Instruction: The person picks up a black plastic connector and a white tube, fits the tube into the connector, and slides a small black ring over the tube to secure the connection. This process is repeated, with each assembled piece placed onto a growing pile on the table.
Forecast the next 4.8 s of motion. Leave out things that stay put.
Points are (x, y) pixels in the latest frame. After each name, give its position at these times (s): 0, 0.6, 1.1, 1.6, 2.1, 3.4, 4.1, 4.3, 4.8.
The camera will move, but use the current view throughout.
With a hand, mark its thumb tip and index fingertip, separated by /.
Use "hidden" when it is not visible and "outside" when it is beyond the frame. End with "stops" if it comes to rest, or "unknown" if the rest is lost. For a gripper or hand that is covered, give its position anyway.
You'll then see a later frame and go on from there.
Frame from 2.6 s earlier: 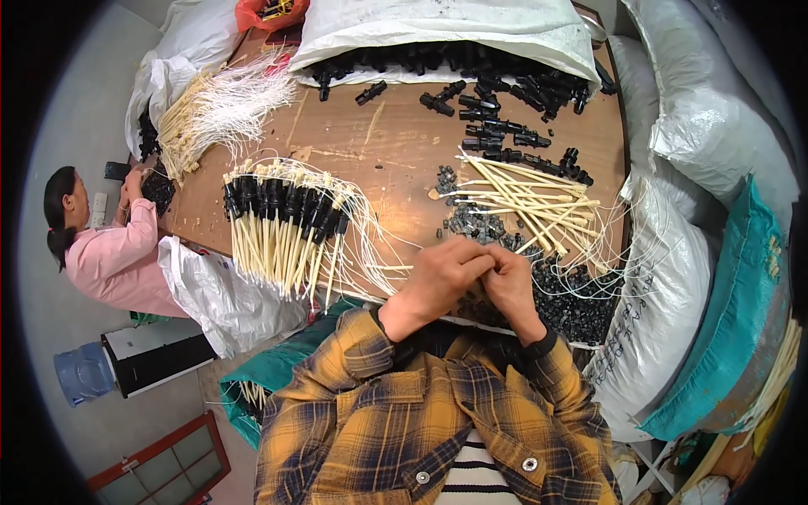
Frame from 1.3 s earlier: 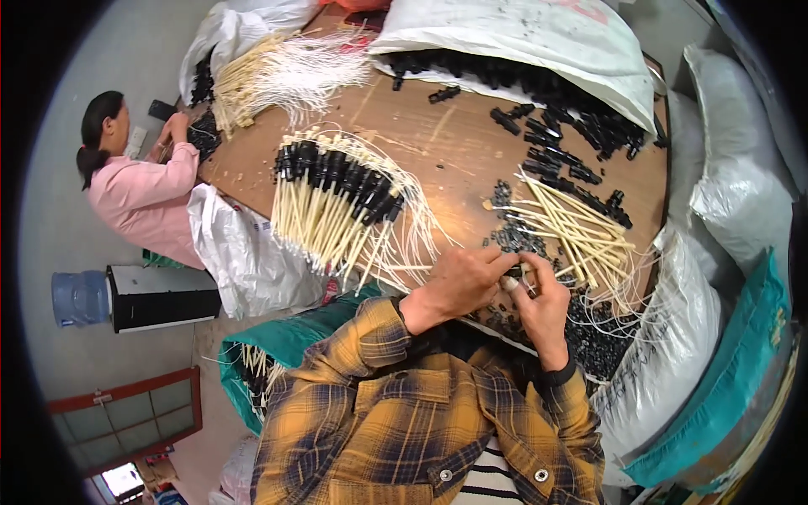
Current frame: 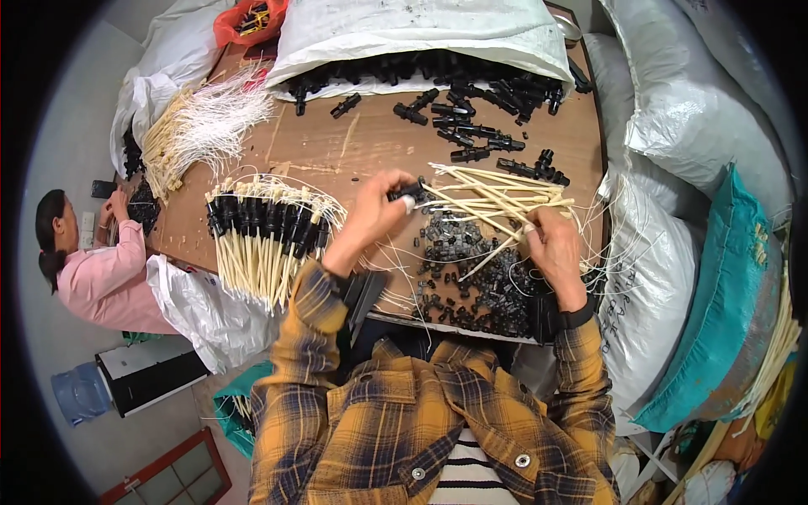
black plastic connector: (407, 192) (388, 231) (373, 237) (414, 254) (432, 275) (443, 287) (437, 277) (435, 274) (431, 267)
cream tube with string: (473, 212) (458, 254) (389, 222) (434, 243) hidden (416, 292) (376, 287) (377, 287) (422, 280)
left hand: (403, 201)/(408, 178) (392, 231)/(401, 215) (393, 239)/(395, 233) (411, 263)/(422, 244) (423, 280)/(442, 255) (415, 241)/(414, 228) (460, 287)/(473, 277) (454, 289)/(468, 280) (437, 267)/(444, 255)
right hand: (526, 228)/(531, 223) (502, 281)/(501, 274) (490, 272)/(493, 274) (454, 270)/(453, 259) (447, 274)/(446, 263) (460, 277)/(456, 277) (461, 273)/(455, 270) (459, 274)/(454, 272) (456, 274)/(457, 266)

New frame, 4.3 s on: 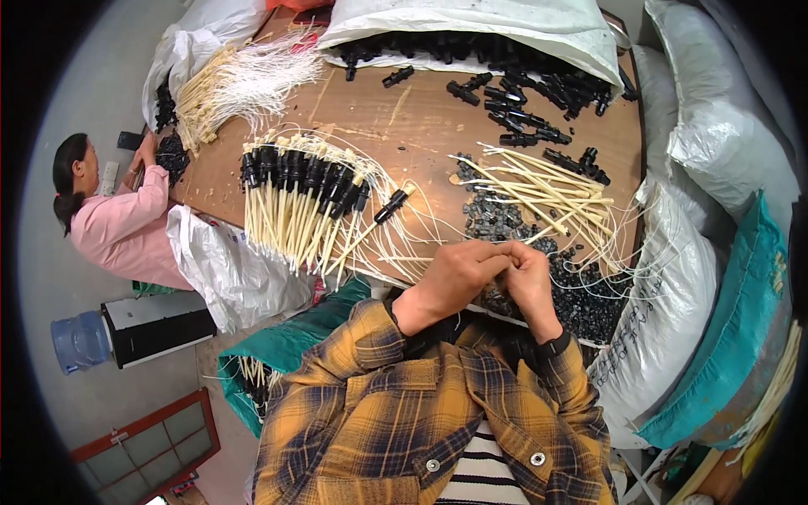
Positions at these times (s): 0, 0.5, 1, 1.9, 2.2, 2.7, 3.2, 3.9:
black plastic connector: (480, 250) (477, 242) (492, 249) (402, 190) hidden hidden hidden (397, 197)
cream tube with string: (410, 259) (459, 256) (512, 252) hidden hidden hidden hidden hidden
black plastic connector: (518, 140) (518, 140) (518, 140) (518, 140) (518, 140) (450, 156) (424, 199) (435, 201)
cream tube with string: hidden hidden hidden hidden hidden (510, 189) (491, 223) (455, 174)
left hand: (489, 269)/(506, 261) (474, 245)/(482, 234) (474, 262)/(493, 240) (407, 199)/(402, 166) (499, 133)/(512, 117) (444, 172)/(451, 157) (429, 209)/(435, 196) (447, 213)/(450, 206)
right hand: (493, 257)/(488, 254) (493, 255)/(496, 246) (518, 253)/(511, 238) (493, 248)/(500, 234) (540, 222)/(540, 222) (546, 205)/(550, 203) (539, 259)/(538, 253) (524, 245)/(529, 239)

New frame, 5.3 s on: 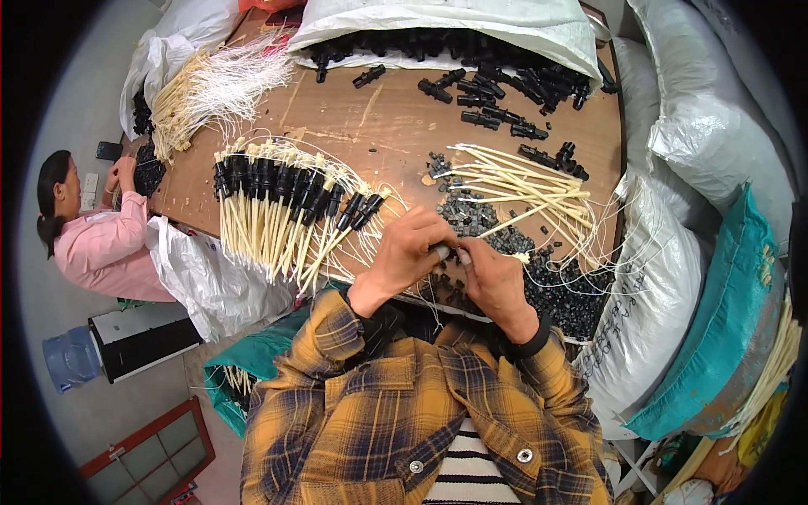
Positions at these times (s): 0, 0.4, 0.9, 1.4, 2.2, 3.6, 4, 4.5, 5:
black plastic connector: (452, 251) (458, 260) (470, 247) hidden hidden (447, 249) (429, 256) (394, 224) (355, 188)
cream tube with string: (505, 258) (433, 260) (438, 248) (410, 234) (514, 251) hidden (460, 249) hidden hidden
black plastic connector: (480, 120) (480, 120) (480, 120) (480, 120) (480, 120) (480, 120) (480, 120) (480, 120) (464, 129)
left hand: (439, 249)/(450, 240) (410, 236)/(418, 228) (436, 187)/(436, 175) (482, 243)/(494, 239) (451, 236)/(461, 228) (438, 251)/(448, 231) (422, 255)/(432, 241) (387, 199)/(379, 164) (456, 138)/(463, 123)
right hand: (463, 254)/(462, 246) (469, 256)/(467, 248) (484, 243)/(480, 244) (487, 238)/(482, 235) (468, 262)/(465, 248) (484, 265)/(467, 241) (474, 255)/(471, 236) (483, 260)/(486, 243) (543, 225)/(548, 220)

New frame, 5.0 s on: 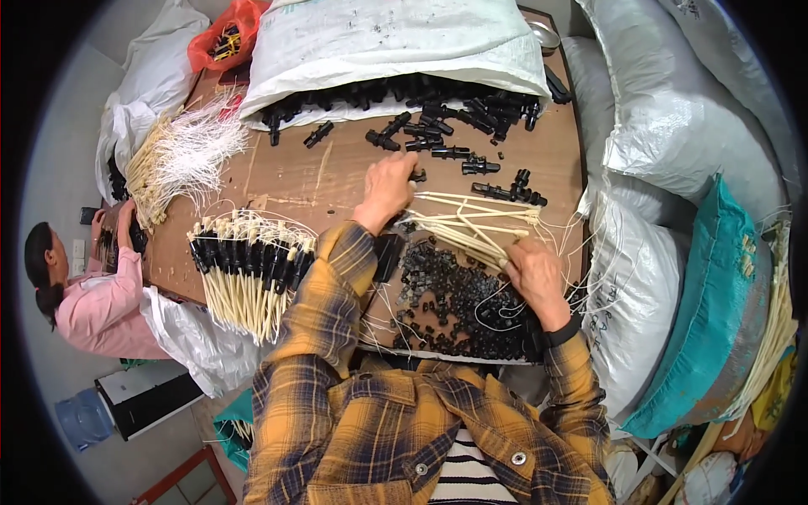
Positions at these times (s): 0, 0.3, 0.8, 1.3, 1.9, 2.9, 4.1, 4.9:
black plastic connector: (415, 175) (394, 207) (392, 255) (406, 247) (405, 262) (412, 281) hidden (405, 274)
cream tube with string: (480, 234) (472, 218) (446, 264) (418, 227) (428, 246) (341, 276) (362, 288) (419, 281)
left hand: (410, 184)/(415, 166) (388, 216)/(402, 198) (395, 252)/(409, 247) (403, 255)/(412, 249) (403, 272)/(411, 254) (414, 286)/(418, 269) (437, 269)/(442, 261) (416, 275)/(419, 264)
right hand: (506, 257)/(511, 251) (491, 250)/(488, 238) (479, 280)/(472, 245) (440, 292)/(440, 245) (443, 276)/(440, 268) (437, 285)/(430, 273) (450, 266)/(443, 261) (440, 287)/(437, 279)

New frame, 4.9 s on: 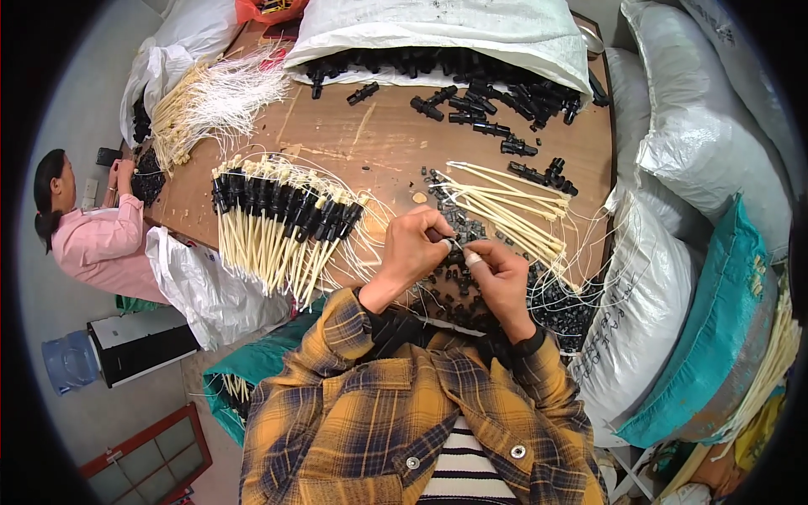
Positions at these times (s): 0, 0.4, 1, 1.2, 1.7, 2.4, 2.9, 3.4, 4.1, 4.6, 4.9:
black plastic connector: (437, 236) (450, 250) (447, 257) (425, 244) hidden hidden hidden hidden hidden hidden hidden
cream tube with string: (447, 247) (478, 247) (348, 275) (338, 272) hidden hidden hidden hidden hidden hidden hidden
black plastic connector: hidden hidden hidden hidden hidden hidden hidden hidden (432, 181) (432, 212) (445, 233)
cream tube with string: hidden hidden hidden hidden hidden hidden hidden (485, 235) (576, 173) (482, 242) (494, 237)
left hand: (445, 241)/(449, 231) (445, 261)/(457, 245) (429, 262)/(439, 245) (407, 248)/(409, 233) (426, 187)/(436, 154) (395, 147)/(418, 122) (418, 172)/(443, 161) (441, 187)/(458, 185) (424, 189)/(429, 174) (423, 215)/(440, 194) (444, 234)/(451, 227)
right hand: (468, 255)/(466, 248) (482, 265)/(469, 242) (451, 261)/(454, 246) (448, 246)/(451, 231) (505, 224)/(511, 203) (517, 149)/(514, 116) (483, 172)/(476, 151) (529, 244)/(531, 237) (586, 241)/(584, 234) (513, 270)/(513, 257) (521, 246)/(524, 213)

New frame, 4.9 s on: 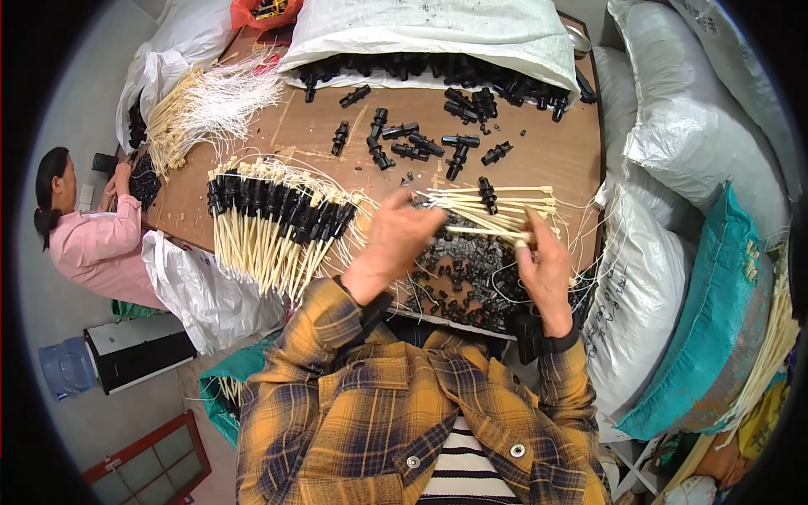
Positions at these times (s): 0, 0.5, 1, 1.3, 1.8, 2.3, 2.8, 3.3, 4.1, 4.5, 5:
black plastic connector: (437, 230) (444, 226) (438, 239) (442, 259) (449, 256) (455, 252) (460, 250) (466, 254) (450, 239) (456, 248) (443, 245)
cream tube with string: (486, 232) (465, 206) (460, 234) (449, 237) (432, 243) (415, 249) (421, 245) (423, 248) (385, 246) (371, 262) (346, 261)
black plastic connector: (379, 154) (379, 154) (379, 154) (379, 154) (379, 154) (379, 154) (379, 154) (359, 151) (368, 152) stops
left hand: (436, 231)/(442, 224) (447, 236)/(453, 227) (421, 242)/(441, 231) (427, 259)/(451, 238) (437, 264)/(440, 261) (398, 188)/(404, 177) (405, 183)/(411, 171) (392, 180)/(401, 168) (453, 241)/(458, 222) (452, 261)/(463, 242) (421, 246)/(430, 231)
right hand: (513, 241)/(515, 208) (450, 266)/(458, 252) (465, 248)/(462, 238) (454, 257)/(451, 245) (448, 264)/(442, 254) (472, 249)/(468, 247) (477, 248)/(473, 248) (478, 250)/(474, 250) (463, 248)/(463, 245) (483, 256)/(476, 239) (460, 250)/(466, 233)

